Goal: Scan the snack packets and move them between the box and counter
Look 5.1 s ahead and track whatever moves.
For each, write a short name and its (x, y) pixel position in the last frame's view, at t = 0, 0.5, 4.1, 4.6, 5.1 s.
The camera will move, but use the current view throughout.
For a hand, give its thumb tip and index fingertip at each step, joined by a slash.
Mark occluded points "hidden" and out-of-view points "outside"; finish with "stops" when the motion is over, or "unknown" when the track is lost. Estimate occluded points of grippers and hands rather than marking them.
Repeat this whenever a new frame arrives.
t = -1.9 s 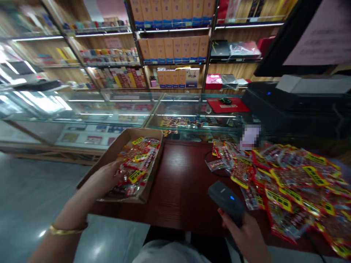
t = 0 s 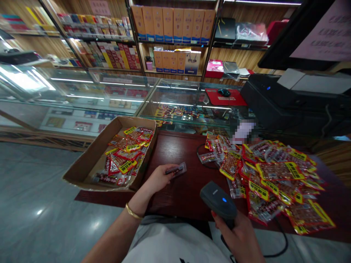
yellow-edged spicy strip packet: hidden hidden (153, 153) (187, 150) (215, 147)
left hand: (177, 174)/(181, 169) (180, 174)/(184, 170) (151, 158)/(155, 150) (237, 136)/(244, 126) (207, 150)/(213, 142)

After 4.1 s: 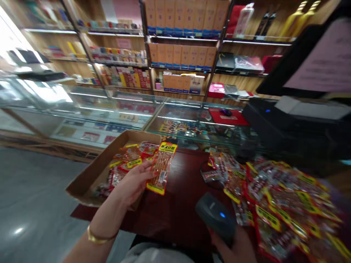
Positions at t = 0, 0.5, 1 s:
yellow-edged spicy strip packet: (162, 167) (194, 166) (222, 165)
left hand: (160, 173)/(163, 165) (244, 155)/(251, 145) (214, 168)/(219, 160)

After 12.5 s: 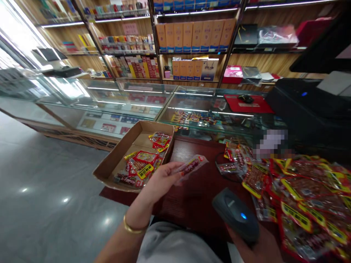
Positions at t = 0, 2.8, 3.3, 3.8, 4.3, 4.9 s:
red and yellow snack packet: hidden hidden hidden (179, 164) (193, 172) (189, 172)
left hand: (183, 172)/(185, 165) (141, 161)/(146, 155) (143, 161)/(147, 155) (170, 165)/(169, 151) (193, 168)/(193, 164) (189, 169)/(192, 166)

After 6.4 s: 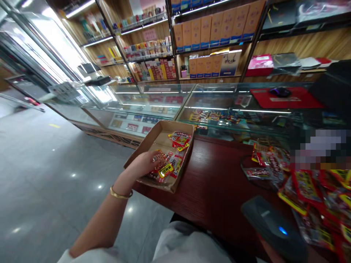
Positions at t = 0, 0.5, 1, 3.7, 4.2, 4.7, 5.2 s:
yellow-edged spicy strip packet: (161, 164) (164, 163) (177, 143) (306, 186) stops
small red-bordered snack packet: hidden hidden hidden (166, 151) (169, 152) (206, 165) (210, 167)
left hand: (161, 162)/(164, 153) (152, 167)/(161, 156) (182, 156)/(173, 153) (155, 157)/(158, 151) (164, 152)/(169, 150) (205, 173)/(208, 165) (211, 173)/(210, 166)

